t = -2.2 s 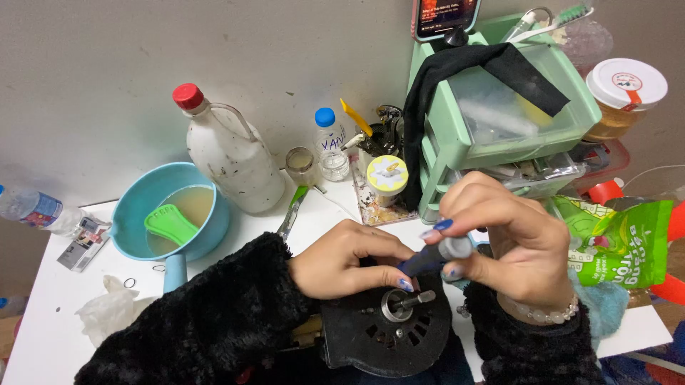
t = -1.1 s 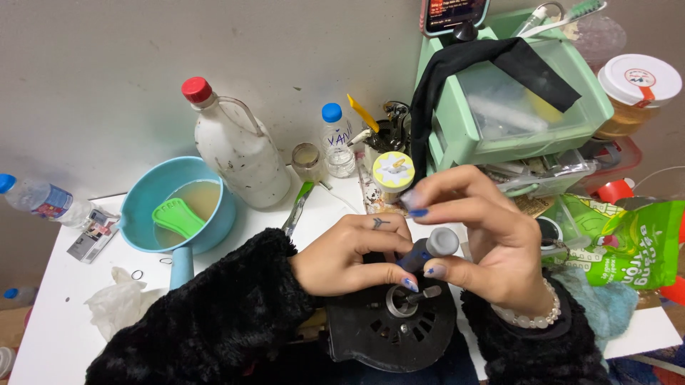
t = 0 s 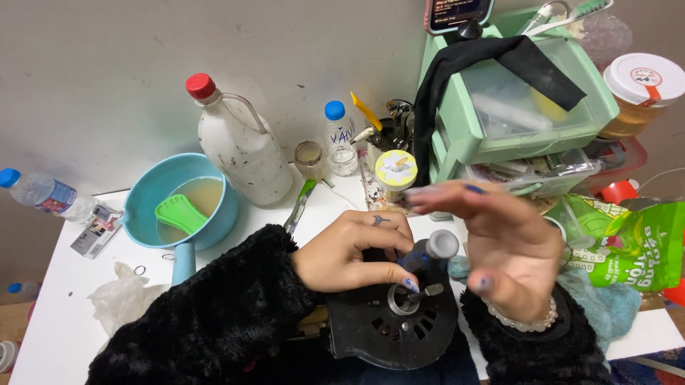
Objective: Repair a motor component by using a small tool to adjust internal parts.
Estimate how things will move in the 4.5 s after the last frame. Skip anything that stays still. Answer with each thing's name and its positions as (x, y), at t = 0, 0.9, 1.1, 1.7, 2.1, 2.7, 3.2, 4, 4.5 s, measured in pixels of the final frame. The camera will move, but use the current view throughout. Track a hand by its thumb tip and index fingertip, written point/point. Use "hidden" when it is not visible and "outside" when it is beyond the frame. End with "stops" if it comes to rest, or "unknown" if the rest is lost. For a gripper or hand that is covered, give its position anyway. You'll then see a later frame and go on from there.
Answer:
blue and gray screwdriver: (421, 256) (428, 265) (430, 269) (431, 278) (428, 276) (430, 273) (428, 275) (429, 271) (437, 273)
left hand: (412, 284)/(415, 257) (413, 287)/(421, 265) (412, 289)/(423, 265) (414, 292)/(426, 270) (412, 292)/(425, 270) (413, 288)/(423, 267) (413, 290)/(425, 269) (410, 288)/(419, 264) (411, 287)/(429, 263)
right hand: (478, 281)/(471, 195) (456, 292)/(430, 230) (449, 293)/(446, 250) (530, 332)/(541, 321) (512, 326)/(503, 305) (522, 355)/(519, 325) (525, 351)/(529, 311) (455, 295)/(406, 249) (445, 310)/(436, 257)

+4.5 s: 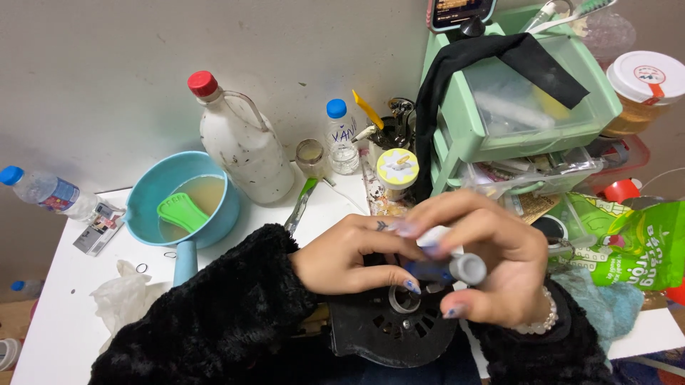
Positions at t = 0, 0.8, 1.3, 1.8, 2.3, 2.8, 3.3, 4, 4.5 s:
blue and gray screwdriver: (437, 269) (431, 262) (428, 258) (428, 258) (427, 257) (425, 256) (426, 254) stops
left hand: (411, 284)/(429, 260) (409, 281)/(420, 254) (408, 279)/(419, 254) (408, 279)/(417, 254) stops
right hand: (445, 306)/(435, 254) (454, 275)/(429, 256) (447, 271)/(436, 243) (450, 273)/(417, 213) (445, 273)/(444, 240) (448, 274)/(411, 225) (445, 269)/(412, 224) (440, 272)/(418, 247) (427, 260)/(419, 231)

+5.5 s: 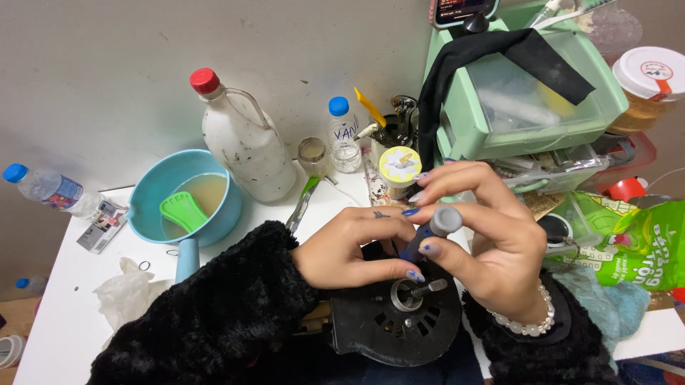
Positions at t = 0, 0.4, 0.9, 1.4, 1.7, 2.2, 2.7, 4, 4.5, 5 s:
blue and gray screwdriver: (423, 241) (425, 244) (426, 240) (435, 253) (435, 249) (452, 230) (439, 235) (444, 251) (439, 246) (433, 240)
left hand: (417, 276)/(417, 252) (413, 277)/(418, 253) (414, 277)/(417, 252) (415, 281)/(427, 254) (417, 279)/(428, 255) (464, 258)/(466, 238) (448, 267)/(463, 215) (450, 284)/(463, 229) (444, 277)/(463, 243) (441, 269)/(452, 237)
right hand: (426, 242)/(416, 218) (440, 249)/(419, 223) (440, 243)/(425, 221) (457, 281)/(452, 226) (446, 263)/(439, 230) (468, 240)/(456, 212) (464, 240)/(455, 208) (486, 255)/(474, 229) (471, 248)/(461, 221) (459, 240)/(448, 219)

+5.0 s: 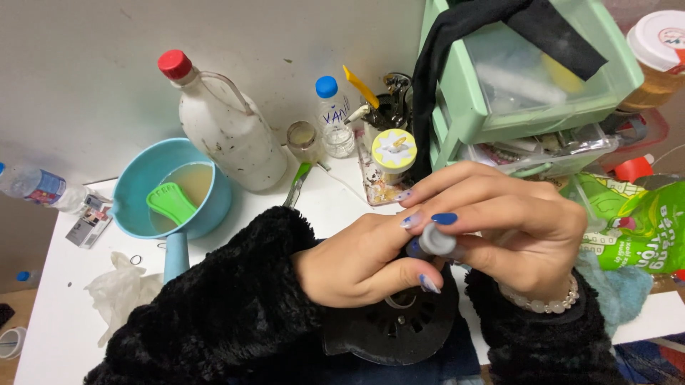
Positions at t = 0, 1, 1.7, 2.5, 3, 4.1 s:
left hand: (431, 277)/(444, 239) (428, 275)/(440, 255) (436, 274)/(443, 261) (433, 273)/(434, 247) (431, 274)/(432, 254) (433, 267)/(432, 256)
right hand: (449, 249)/(437, 226) (447, 252)/(439, 226) (465, 249)/(441, 225) (589, 249)/(584, 231) (592, 236)/(587, 225) (622, 241)/(620, 230)

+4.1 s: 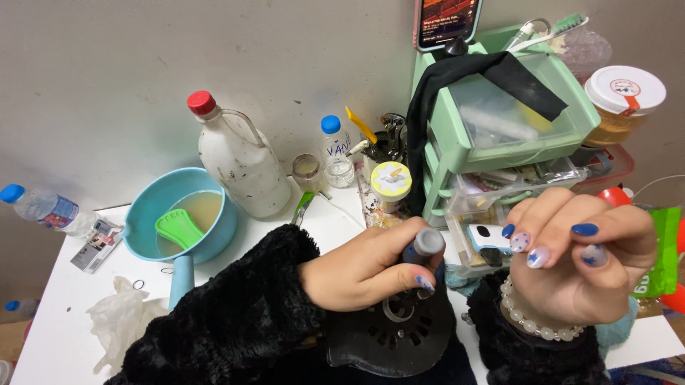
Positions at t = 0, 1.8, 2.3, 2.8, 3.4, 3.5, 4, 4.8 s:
blue and gray screwdriver: (417, 251) (417, 251) (411, 252) (417, 259) (427, 267) (426, 273) (423, 263) (421, 260)
left hand: (430, 274)/(429, 268) (434, 270)/(430, 264) (428, 272)/(425, 265) (431, 282)/(431, 270) (435, 297)/(450, 268) (433, 296)/(443, 272) (434, 292)/(439, 274) (432, 284)/(432, 272)
right hand: (584, 248)/(580, 238) outside (575, 383)/(520, 384) (557, 363)/(538, 361) (524, 288)/(488, 244) (558, 280)/(524, 260) (584, 323)/(582, 294) outside

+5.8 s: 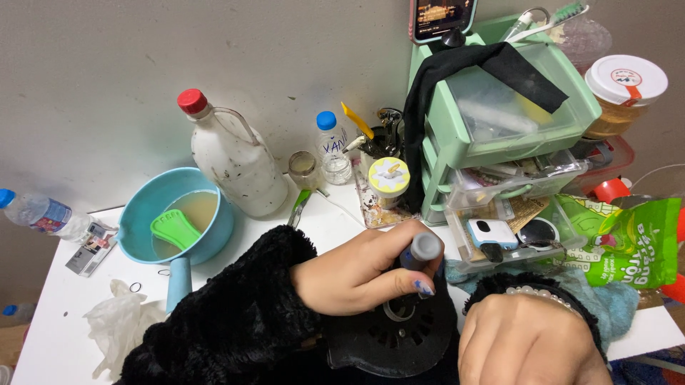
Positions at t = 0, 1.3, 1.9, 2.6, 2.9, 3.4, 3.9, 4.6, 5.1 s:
left hand: (426, 282)/(428, 268) (424, 284)/(426, 268) (425, 285)/(424, 267) (426, 286)/(427, 267) (422, 288)/(435, 254) (426, 290)/(430, 272) (427, 289)/(428, 270) stops
right hand: outside/(551, 365) outside/(521, 384) (616, 379)/(601, 373) (533, 306)/(534, 259) (445, 304)/(410, 235) (535, 301)/(524, 281) (532, 337)/(529, 310) (465, 304)/(455, 260) (514, 350)/(517, 322)

